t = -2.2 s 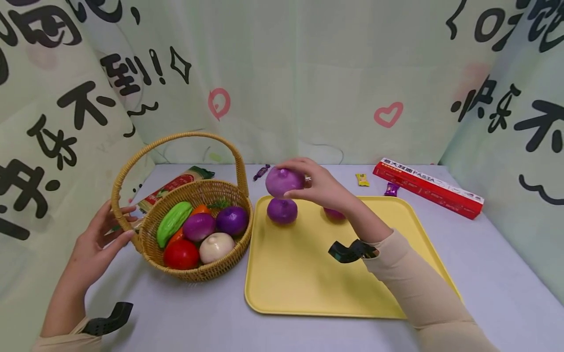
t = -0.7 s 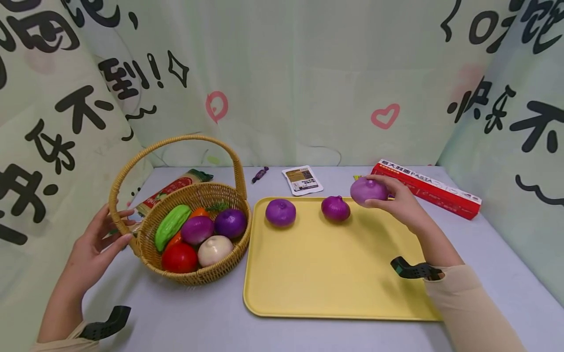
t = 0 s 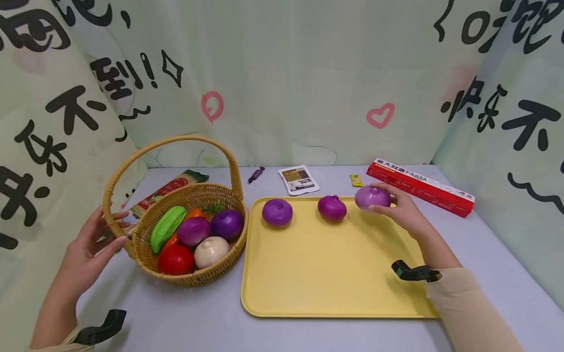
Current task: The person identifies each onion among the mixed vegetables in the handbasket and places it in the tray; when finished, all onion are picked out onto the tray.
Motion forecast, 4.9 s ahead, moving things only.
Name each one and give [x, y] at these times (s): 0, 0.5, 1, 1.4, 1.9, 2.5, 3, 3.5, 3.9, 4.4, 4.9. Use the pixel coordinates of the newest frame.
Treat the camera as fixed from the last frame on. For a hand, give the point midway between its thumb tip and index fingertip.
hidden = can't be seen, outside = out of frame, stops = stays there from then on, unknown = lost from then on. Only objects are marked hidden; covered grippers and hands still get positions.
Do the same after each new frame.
light purple onion: [372, 198] [371, 200] [371, 206] [371, 209] stops
right hand: [376, 194] [375, 196] [375, 201] [375, 203] [377, 204] [379, 202] [381, 199] [376, 193] [361, 189] [341, 188] [323, 185]

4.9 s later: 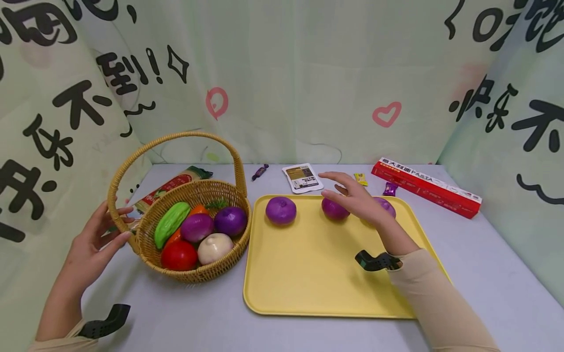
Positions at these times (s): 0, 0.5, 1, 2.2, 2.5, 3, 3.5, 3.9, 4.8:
right hand: [327, 184] [312, 184] [295, 183] [265, 183] [258, 183] [239, 183] [219, 186] [203, 192] [202, 202]

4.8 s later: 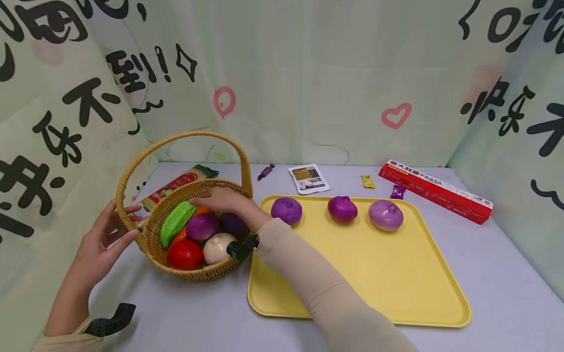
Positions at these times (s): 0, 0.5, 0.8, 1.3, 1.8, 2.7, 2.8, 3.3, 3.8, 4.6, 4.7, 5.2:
magenta-purple onion: [203, 227] [203, 228] [202, 228] [202, 227] [203, 217] [208, 206] [208, 205] [211, 200] [213, 197] [219, 196] [220, 196] [228, 198]
right hand: [208, 201] [207, 221] [208, 224] [210, 222] [211, 213] [211, 200] [211, 199] [215, 195] [217, 193] [224, 193] [225, 194] [232, 196]

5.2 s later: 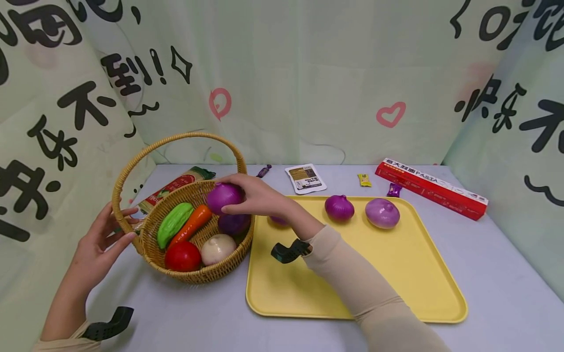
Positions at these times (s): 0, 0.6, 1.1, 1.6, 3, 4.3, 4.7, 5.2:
magenta-purple onion: [225, 198] [237, 199] [248, 201] [258, 204] [283, 228] [287, 251] [286, 256] [286, 259]
right hand: [229, 197] [241, 198] [252, 199] [262, 203] [287, 227] [291, 251] [291, 257] [291, 259]

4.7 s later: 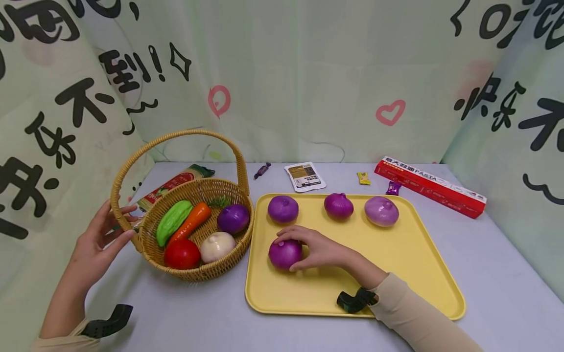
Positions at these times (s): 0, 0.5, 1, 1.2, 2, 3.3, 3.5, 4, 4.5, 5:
right hand: [290, 255] [290, 257] [291, 256] [291, 255] [295, 254] [297, 236] [297, 233] [287, 219] [273, 210] [256, 208]

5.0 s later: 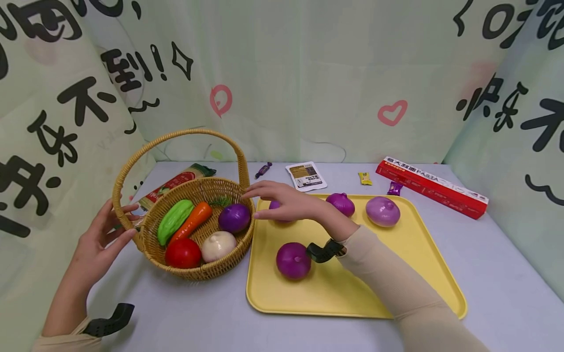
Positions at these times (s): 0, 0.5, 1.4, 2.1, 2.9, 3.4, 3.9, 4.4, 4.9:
dark violet onion: [234, 218] [234, 218] [234, 218] [229, 219] [223, 219] [220, 214] [219, 211] [220, 206] [227, 202]
right hand: [258, 207] [242, 209] [225, 210] [233, 215] [229, 219] [225, 216] [224, 214] [224, 209] [231, 205]

